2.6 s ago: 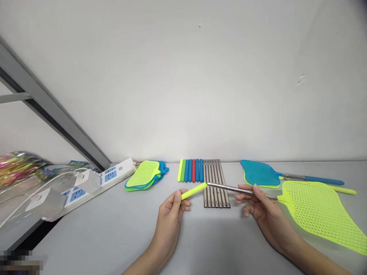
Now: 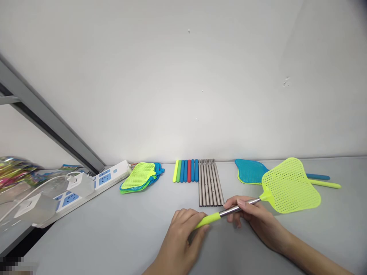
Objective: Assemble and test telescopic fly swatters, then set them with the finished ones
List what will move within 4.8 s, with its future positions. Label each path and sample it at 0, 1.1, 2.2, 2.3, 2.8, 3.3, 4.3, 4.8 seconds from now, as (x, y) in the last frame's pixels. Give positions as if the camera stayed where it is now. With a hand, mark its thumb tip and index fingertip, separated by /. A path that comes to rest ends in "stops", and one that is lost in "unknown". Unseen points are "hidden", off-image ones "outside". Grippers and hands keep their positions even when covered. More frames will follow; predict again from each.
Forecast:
neon yellow swatter head on telescopic metal rod: (290, 187) (259, 175) (259, 175) (250, 176) (250, 177) (242, 213) (244, 213) (241, 210)
neon yellow handle grip: (206, 221) (203, 228) (201, 234) (213, 243) (199, 258) (181, 243) (152, 221) (178, 211)
left hand: (207, 230)/(212, 223) (207, 230)/(207, 235) (212, 234)/(215, 237) (221, 242)/(222, 259) (213, 230)/(218, 246) (168, 226)/(163, 244) (169, 223)/(179, 228) (180, 213)/(177, 220)
right hand: (237, 199)/(226, 209) (248, 181)/(236, 182) (244, 185)/(234, 192) (241, 189)/(232, 198) (247, 182)/(239, 182) (242, 207)/(227, 202) (238, 209)/(228, 207) (238, 205)/(227, 201)

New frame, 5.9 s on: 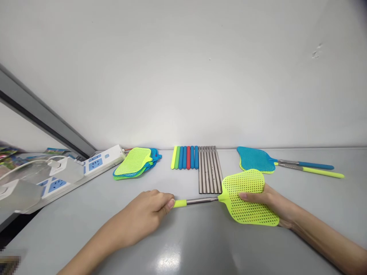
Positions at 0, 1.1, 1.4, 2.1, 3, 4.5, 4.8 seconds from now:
neon yellow swatter head on telescopic metal rod: (247, 198) (248, 199) (247, 198) (245, 197) (243, 199) (257, 181) (258, 181)
neon yellow handle grip: (175, 204) (177, 214) (174, 212) (166, 198) (164, 189) (187, 185) (187, 186)
left hand: (174, 201)/(163, 220) (184, 208)/(173, 227) (191, 212)/(176, 228) (183, 200)/(183, 207) (181, 192)/(186, 192) (174, 186)/(165, 200) (175, 186)/(166, 200)
right hand: (240, 195)/(232, 187) (242, 196)/(232, 189) (243, 194)/(230, 188) (241, 191)/(230, 183) (238, 189)/(225, 180) (254, 172)/(246, 171) (253, 172)/(242, 171)

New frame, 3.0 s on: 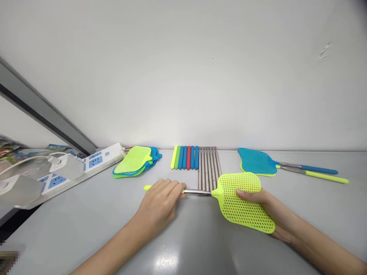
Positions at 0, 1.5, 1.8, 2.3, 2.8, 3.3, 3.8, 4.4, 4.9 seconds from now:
neon yellow swatter head on telescopic metal rod: (243, 202) (258, 183) (258, 183) (258, 190) (258, 193) (258, 196) (258, 196) (258, 214) (237, 167)
neon yellow handle grip: (162, 189) (186, 186) (186, 186) (185, 205) (187, 214) (188, 220) (189, 221) (199, 243) (212, 274)
left hand: (180, 193)/(185, 193) (172, 186)/(164, 200) (173, 186)/(164, 200) (186, 209)/(176, 218) (191, 218)/(181, 225) (193, 223)/(183, 234) (194, 223)/(183, 235) (223, 261)/outside (223, 231)/(227, 231)
right hand: (238, 192)/(225, 182) (255, 175)/(247, 174) (254, 175)/(242, 173) (253, 183)/(244, 182) (252, 188)/(243, 186) (252, 190)/(242, 188) (252, 191)/(243, 188) (250, 182)/(232, 182) (243, 183)/(229, 190)

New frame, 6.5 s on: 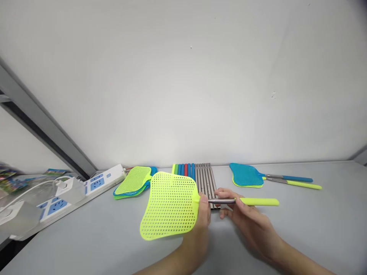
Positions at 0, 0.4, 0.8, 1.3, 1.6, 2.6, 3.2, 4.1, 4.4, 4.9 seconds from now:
neon yellow swatter head on telescopic metal rod: (172, 205) (172, 211) (176, 216) (178, 215) (179, 216) (179, 213) (178, 210) (171, 208) (172, 210) (170, 218)
neon yellow handle grip: (259, 202) (261, 213) (255, 207) (253, 208) (254, 209) (257, 211) (258, 209) (257, 215) stops
left hand: (206, 192)/(205, 211) (207, 204)/(215, 232) (209, 204)/(219, 227) (211, 203)/(220, 223) (213, 204)/(221, 226) (211, 204)/(221, 228) (210, 203)/(216, 217) (199, 199)/(201, 225) (203, 200)/(209, 230) (210, 204)/(216, 228)
right hand: (235, 197)/(222, 196) (214, 208)/(217, 232) (210, 204)/(223, 226) (212, 204)/(222, 223) (213, 206)/(223, 227) (214, 206)/(223, 227) (215, 202)/(224, 221) (212, 204)/(216, 225) (212, 207)/(215, 228) (212, 208)/(217, 230)

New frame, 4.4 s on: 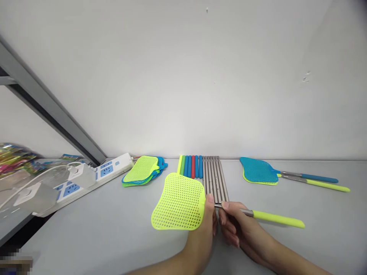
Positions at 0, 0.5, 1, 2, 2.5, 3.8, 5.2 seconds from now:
neon yellow swatter head on telescopic metal rod: (179, 202) (177, 211) (178, 201) (172, 193) (169, 191) (165, 188) (144, 215)
neon yellow handle grip: (278, 219) (276, 218) (278, 219) (281, 207) (280, 205) (282, 205) (278, 217)
left hand: (213, 195)/(218, 227) (220, 200)/(226, 225) (217, 194)/(226, 224) (211, 186)/(205, 207) (207, 184)/(201, 204) (201, 183)/(193, 201) (222, 200)/(224, 233)
right hand: (222, 202)/(225, 225) (222, 204)/(228, 228) (224, 199)/(228, 227) (225, 191)/(237, 213) (226, 191)/(238, 212) (229, 190)/(238, 209) (225, 201)/(230, 232)

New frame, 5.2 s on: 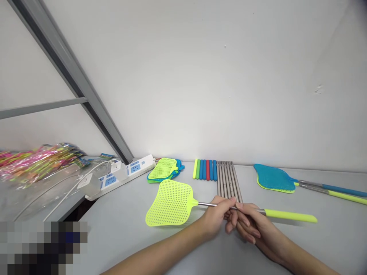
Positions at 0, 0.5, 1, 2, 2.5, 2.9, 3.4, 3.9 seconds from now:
neon yellow swatter head on telescopic metal rod: (171, 204) (175, 202) (173, 198) (170, 189) (162, 200) stops
neon yellow handle grip: (291, 216) (289, 213) (289, 214) (294, 211) (292, 213) (290, 219) (287, 210) (285, 210)
left hand: (237, 198)/(239, 226) (234, 196)/(233, 218) (234, 196)/(226, 213) (226, 191)/(215, 203) (235, 196)/(229, 220) (235, 201)/(242, 224) (235, 199)/(237, 221) (233, 198)/(231, 220)
right hand: (240, 199)/(245, 227) (240, 199)/(249, 222) (238, 199)/(250, 220) (242, 195)/(254, 213) (243, 196)/(252, 220) (240, 199)/(247, 223) (240, 197)/(248, 220) (239, 196)/(250, 219)

